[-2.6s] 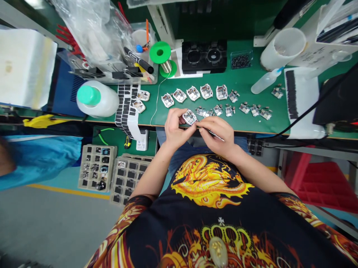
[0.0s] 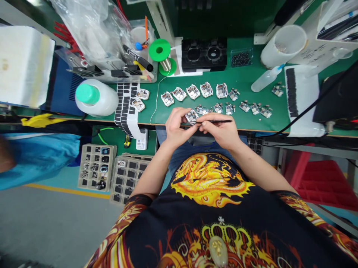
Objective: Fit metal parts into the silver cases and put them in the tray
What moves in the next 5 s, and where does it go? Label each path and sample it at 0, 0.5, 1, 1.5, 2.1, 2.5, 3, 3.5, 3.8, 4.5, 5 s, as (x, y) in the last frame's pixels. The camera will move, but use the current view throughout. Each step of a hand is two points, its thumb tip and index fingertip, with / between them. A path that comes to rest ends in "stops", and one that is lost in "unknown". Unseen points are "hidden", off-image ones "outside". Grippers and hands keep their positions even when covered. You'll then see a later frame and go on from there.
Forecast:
metal tweezers: (214, 121) (211, 130) (206, 129) (207, 127) (209, 130) (207, 125) (208, 129) (206, 126) (207, 124) (205, 131) (205, 131)
right hand: (200, 123)/(196, 121) (199, 129)/(193, 125) (197, 132)/(189, 126) (203, 129)/(195, 124) (204, 129)/(196, 126) (204, 128)/(197, 124) (203, 128)/(195, 125) (202, 128)/(194, 124) (204, 122)/(197, 118) (198, 129)/(190, 127) (198, 130)/(189, 127)

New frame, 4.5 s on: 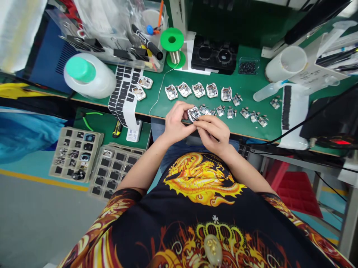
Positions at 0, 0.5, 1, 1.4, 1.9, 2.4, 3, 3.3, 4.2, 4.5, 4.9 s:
silver watch case: (194, 114) (194, 113) (193, 111) (193, 111) (193, 110) (194, 108) (194, 109) (195, 110) (169, 103) (153, 98) (153, 98)
metal tweezers: (207, 131) (207, 131) (208, 131) (210, 130) (205, 132) (203, 132) (205, 132) (205, 131) (204, 124) (202, 129) (209, 128)
left hand: (194, 121)/(195, 109) (194, 121)/(194, 109) (197, 117)/(192, 106) (198, 115)/(192, 105) (198, 114)/(191, 104) (199, 112)/(190, 104) (200, 112)/(191, 104) (193, 113)/(191, 104) (178, 111)/(169, 96) (163, 104)/(151, 90) (179, 102)/(167, 87)

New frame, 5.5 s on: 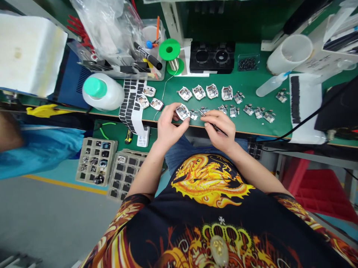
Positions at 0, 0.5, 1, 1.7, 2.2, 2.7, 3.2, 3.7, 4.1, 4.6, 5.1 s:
metal tweezers: (214, 126) (220, 119) (210, 128) (203, 129) (208, 118) (207, 120) (207, 119) (206, 121) (203, 127) (200, 131) (199, 130)
left hand: (185, 119)/(182, 106) (186, 119)/(183, 107) (187, 118)/(183, 107) (188, 119)/(182, 108) (188, 119)/(182, 108) (190, 119)/(184, 108) (190, 120)/(184, 109) (194, 120)/(185, 109) (191, 120)/(185, 109) (188, 120)/(185, 109) (186, 120)/(185, 109)
right hand: (207, 124)/(200, 121) (211, 119)/(206, 117) (201, 126)/(194, 123) (195, 126)/(188, 124) (197, 117)/(193, 118) (195, 119)/(191, 119) (196, 117)/(192, 117) (193, 120)/(189, 121) (193, 125)/(188, 123) (192, 129)/(184, 124) (193, 130)/(184, 124)

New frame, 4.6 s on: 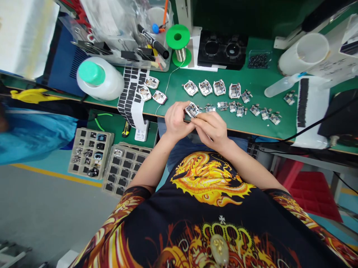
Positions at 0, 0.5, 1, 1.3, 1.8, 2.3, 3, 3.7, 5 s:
metal tweezers: (205, 130) (204, 127) (205, 129) (205, 128) (206, 127) (206, 124) (210, 126) (208, 124) (211, 123)
right hand: (197, 127)/(189, 121) (198, 128)/(190, 120) (197, 126)/(189, 121) (199, 127)/(191, 121) (200, 125)/(192, 121) (200, 124)/(193, 119) (205, 125)/(196, 124) (203, 124)/(195, 119) (206, 123)/(198, 119)

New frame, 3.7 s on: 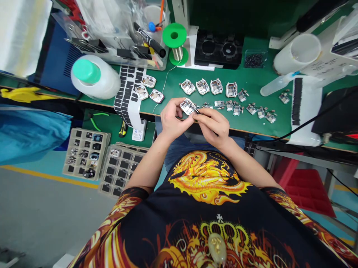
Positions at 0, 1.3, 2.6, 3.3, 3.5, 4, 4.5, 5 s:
metal tweezers: (206, 122) (208, 121) (215, 116) (216, 113) (216, 113) (218, 109) stops
right hand: (200, 122)/(192, 117) (203, 121)/(195, 117) (204, 114)/(200, 112) (205, 112)/(201, 110) (205, 111)/(201, 109) (208, 106)/(203, 105) stops

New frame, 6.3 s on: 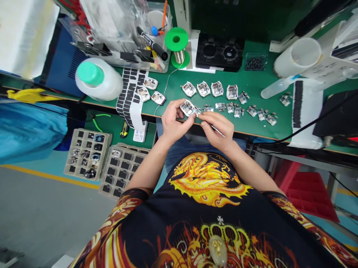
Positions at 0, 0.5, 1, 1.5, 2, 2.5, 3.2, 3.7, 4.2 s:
silver watch case: (188, 108) (189, 108) (188, 107) (188, 105) (187, 104) (188, 104) (190, 103) (194, 101) (197, 98)
metal tweezers: (211, 125) (206, 129) (206, 128) (204, 127) (196, 125) (199, 128) (205, 125) (191, 120) (211, 120)
right hand: (203, 124)/(197, 118) (199, 126)/(190, 122) (198, 124)/(190, 122) (197, 121)/(189, 119) (192, 127)/(185, 123) (193, 124)/(187, 115) (195, 129)/(188, 120) (189, 128)/(185, 124) (198, 133)/(193, 125)

